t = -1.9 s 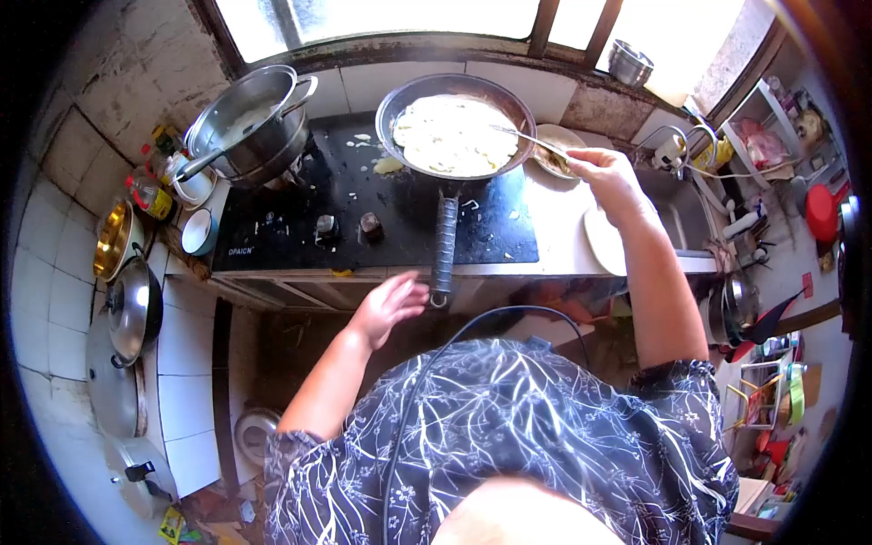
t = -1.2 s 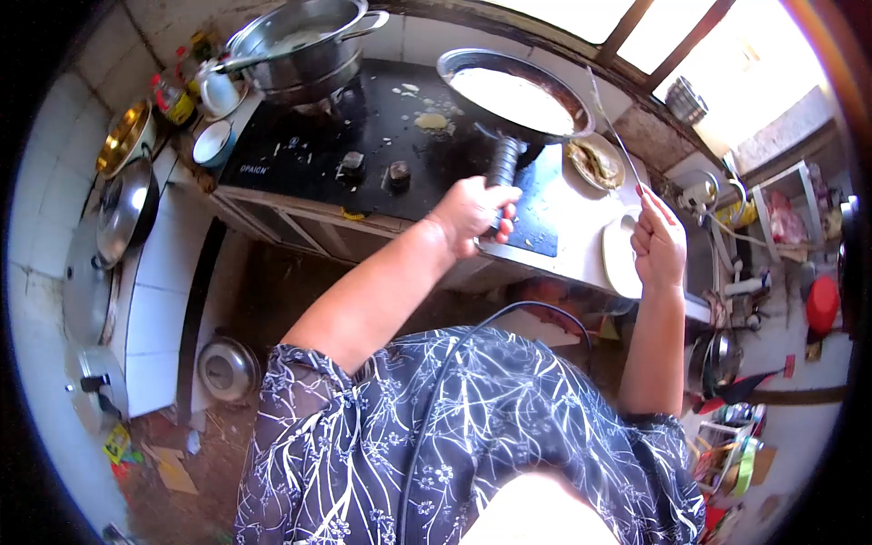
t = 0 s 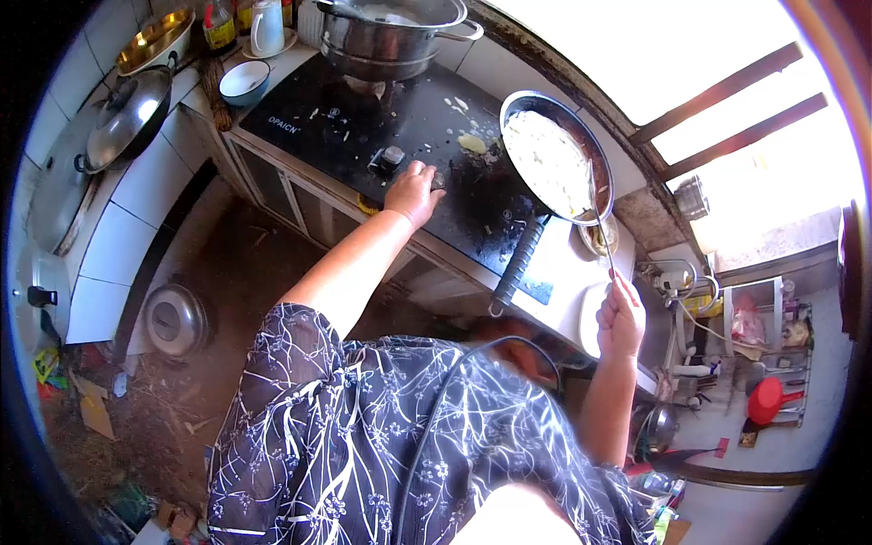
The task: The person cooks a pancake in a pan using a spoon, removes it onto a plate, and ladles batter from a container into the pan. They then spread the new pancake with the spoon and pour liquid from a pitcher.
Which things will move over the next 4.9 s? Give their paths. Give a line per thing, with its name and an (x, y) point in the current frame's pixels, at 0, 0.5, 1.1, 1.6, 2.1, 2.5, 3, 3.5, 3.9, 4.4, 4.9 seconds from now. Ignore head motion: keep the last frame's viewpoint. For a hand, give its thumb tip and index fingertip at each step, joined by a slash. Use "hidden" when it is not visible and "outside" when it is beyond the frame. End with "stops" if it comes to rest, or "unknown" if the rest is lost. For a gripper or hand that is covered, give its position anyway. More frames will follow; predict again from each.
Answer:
long metal spatula spoon: (602, 232) (600, 229) (603, 227) (622, 220) (604, 217) (565, 180) (563, 153) (607, 184) (634, 205) (657, 244) (649, 246)
pale pancake: (548, 163) (548, 163) (548, 163) (551, 155) (549, 162) (570, 166) stops
metal ladle with dark handle: (341, 8) (341, 8) (341, 8) (341, 8) (341, 8) (341, 8) (341, 8) (341, 8) (341, 8) (397, 3) outside
left hand: (441, 190)/(432, 165) (443, 190)/(434, 169) (503, 253)/(484, 243) (555, 257)/(543, 262) (515, 275)/(508, 271) (396, 274)/(386, 263) (267, 354)/(269, 360) (251, 337)/(253, 344) (372, 15)/outside outside outside
right hand: (619, 280)/(613, 268) (617, 277)/(610, 268) (619, 278)/(613, 265) (632, 284)/(629, 269) (623, 268)/(614, 253) (592, 213)/(581, 209) (570, 170)/(572, 174) (619, 220)/(613, 220) (643, 263)/(637, 250) (656, 312)/(653, 295) (653, 315)/(649, 295)

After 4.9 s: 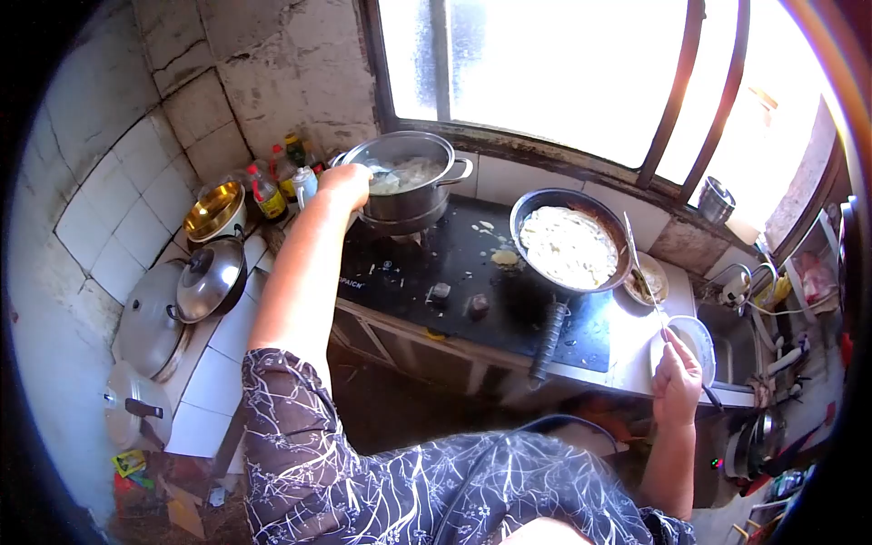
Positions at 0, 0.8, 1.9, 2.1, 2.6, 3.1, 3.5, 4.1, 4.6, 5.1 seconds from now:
long metal spatula spoon: (647, 286) (634, 274) (633, 271) (631, 271) (640, 264) (633, 275) (642, 283) (662, 288) (653, 267) (642, 252)
left hand: (360, 184)/(367, 178) (366, 183)/(376, 173) (375, 188)/(381, 176) (361, 181)/(365, 174) (363, 191)/(366, 178) (441, 250)/(431, 237) (548, 337)/(547, 340) (561, 345)/(553, 349) (557, 347)/(546, 354) (555, 347)/(545, 354)
right hand: (671, 343)/(665, 327) (660, 338)/(657, 320) (658, 333)/(654, 314) (658, 332)/(654, 313) (665, 320)/(657, 305) (652, 320)/(648, 309) (656, 328)/(654, 315) (679, 333)/(680, 319) (672, 288)/(670, 285) (651, 275)/(651, 273)

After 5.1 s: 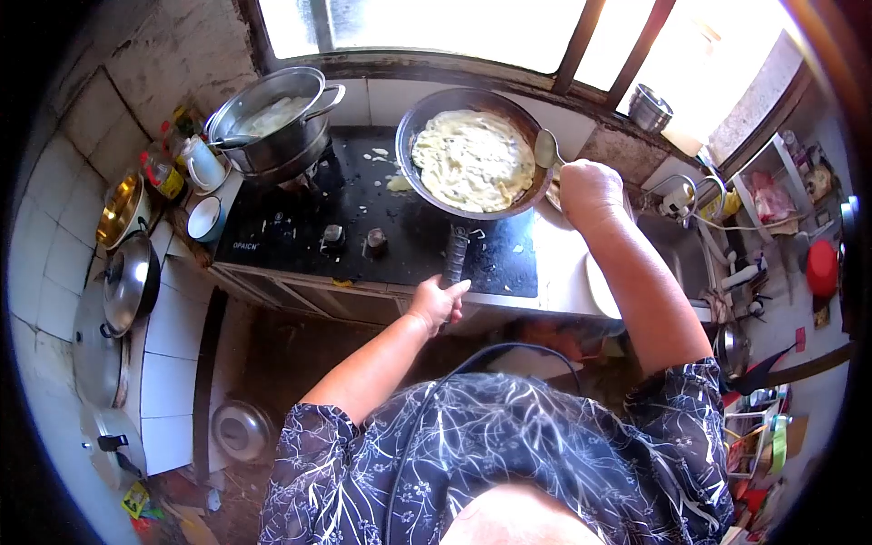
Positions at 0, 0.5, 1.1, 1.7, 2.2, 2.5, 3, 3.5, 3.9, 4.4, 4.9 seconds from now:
long metal spatula spoon: (559, 159) (555, 118) (559, 122) (541, 170) (535, 202) (533, 197) (527, 182) (516, 174) (518, 176) (525, 149) (529, 153)
pale pancake: (473, 159) (472, 159) (472, 160) (471, 161) (470, 159) (470, 160) (474, 160) (471, 160) (472, 157) (502, 96) (474, 163)
left hand: (469, 279)/(459, 288) (467, 281)/(459, 289) (469, 280)/(460, 287) (470, 278)/(460, 287) (473, 275)/(464, 284) (475, 272)/(466, 282) (378, 298)/(377, 296) (318, 379)/(318, 384) (305, 404)/(310, 410) (298, 416)/(303, 420) (295, 421)/(301, 426)
right hand: (573, 186)/(573, 184) (591, 127)/(576, 121) (598, 122)/(587, 120) (562, 162)/(566, 162) (571, 203)/(569, 201) (561, 202)/(559, 202) (550, 186)/(551, 186) (534, 178)/(539, 187) (530, 170)/(522, 170) (535, 156)/(531, 153) (552, 180)/(556, 181)

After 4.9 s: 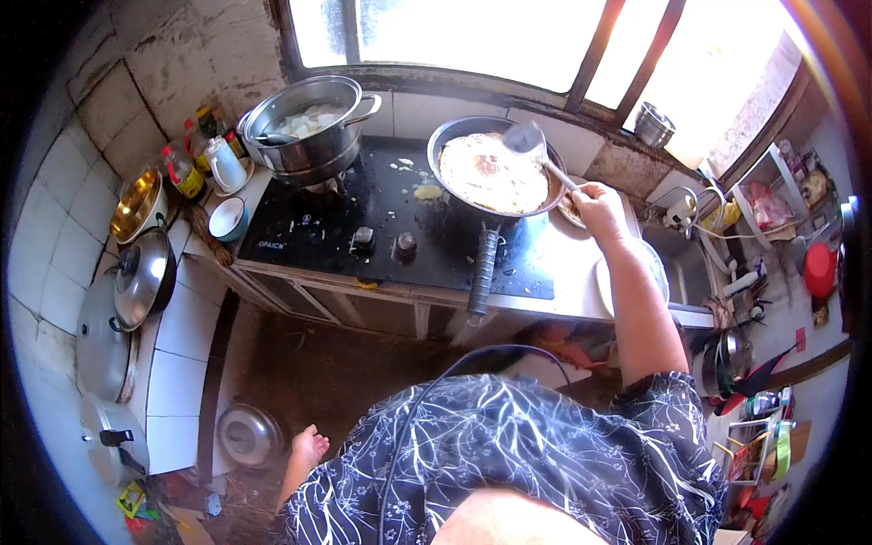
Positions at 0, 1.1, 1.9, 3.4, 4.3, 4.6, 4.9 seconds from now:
long metal spatula spoon: (549, 165) (555, 199) (551, 209) (501, 184) (449, 178) (444, 173) (463, 171)
white lidded pitcher: (226, 165) (226, 165) (226, 165) (218, 154) (168, 239) (243, 215) (319, 171)
left hand: (312, 422)/(317, 428) (295, 416)/(298, 420) (266, 305)/(267, 306) (196, 138)/(206, 145) (126, 222)/(141, 220) (197, 173)/(215, 176) (303, 119)/(310, 133)
right hand: (570, 189)/(573, 191) (574, 216)/(576, 208) (586, 245)/(580, 235) (484, 253)/(503, 238) (477, 214)/(474, 206) (471, 194)/(468, 188) (491, 191)/(486, 184)

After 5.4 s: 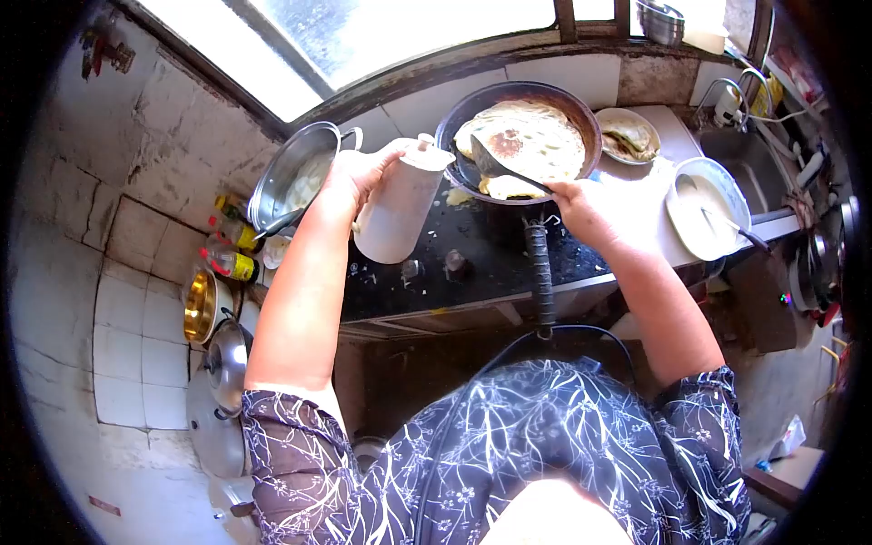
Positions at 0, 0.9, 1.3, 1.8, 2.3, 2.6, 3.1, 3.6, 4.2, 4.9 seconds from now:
long metal spatula spoon: (518, 176) (524, 180) (527, 182) (541, 156) (512, 163) (526, 149) (552, 155) (582, 164) (635, 146) (569, 141)
white lidded pitcher: (402, 202) (417, 188) (415, 188) (404, 179) (412, 187) (390, 228) (225, 320) (236, 254) (277, 239) (282, 241)
left hand: (405, 142)/(386, 162) (442, 141)/(403, 153) (438, 139)/(400, 153) (397, 123)/(373, 144) (394, 131)/(385, 169) (370, 201)/(357, 233) (197, 303)/(215, 309) (210, 258)/(227, 261) (256, 247)/(273, 246) (290, 312)/(284, 313)

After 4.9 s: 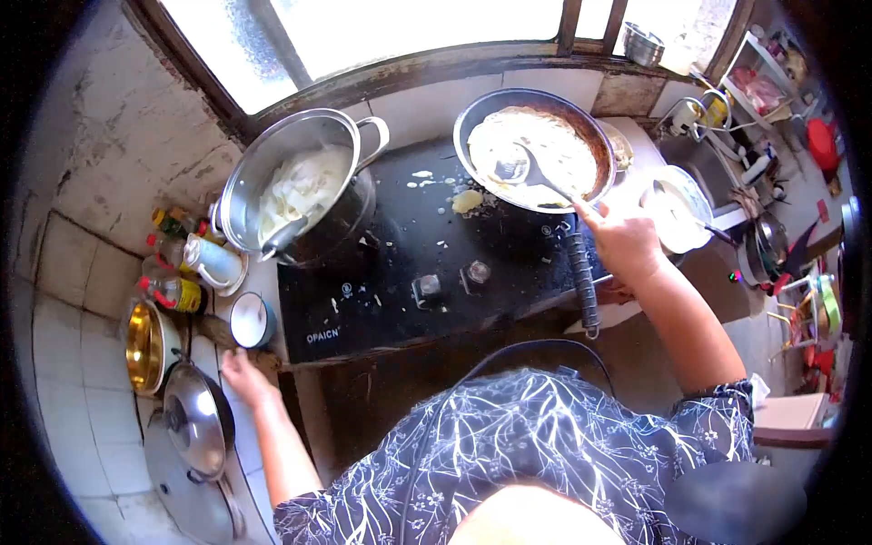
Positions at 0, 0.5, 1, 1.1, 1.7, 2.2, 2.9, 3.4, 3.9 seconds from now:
black frying pan: (534, 151) (534, 151) (539, 149) (543, 146) (547, 136) (553, 139) (544, 134) (533, 137) (513, 152)
long metal spatula spoon: (548, 183) (631, 181) (685, 188) (689, 188) (690, 186) (704, 170) (702, 183) (695, 189) (684, 201)
pale pancake: (533, 157) (533, 157) (537, 155) (541, 152) (542, 140) (548, 147) (542, 137) (530, 141) (510, 156)
left hand: (236, 348)/(227, 348) (564, 302)/(568, 300) (591, 254)/(588, 269) (591, 245)/(587, 258) (590, 245)/(578, 257) (580, 281)/(569, 295) (564, 277)/(550, 289) (554, 265)/(543, 280) (533, 290)/(524, 298)
right hand: (600, 218)/(585, 201) (662, 223)/(657, 205) (711, 239)/(709, 221) (714, 240)/(712, 223) (711, 241)/(710, 223) (720, 224)/(721, 206) (719, 242)/(719, 223) (709, 249)/(710, 230) (702, 262)/(702, 244)

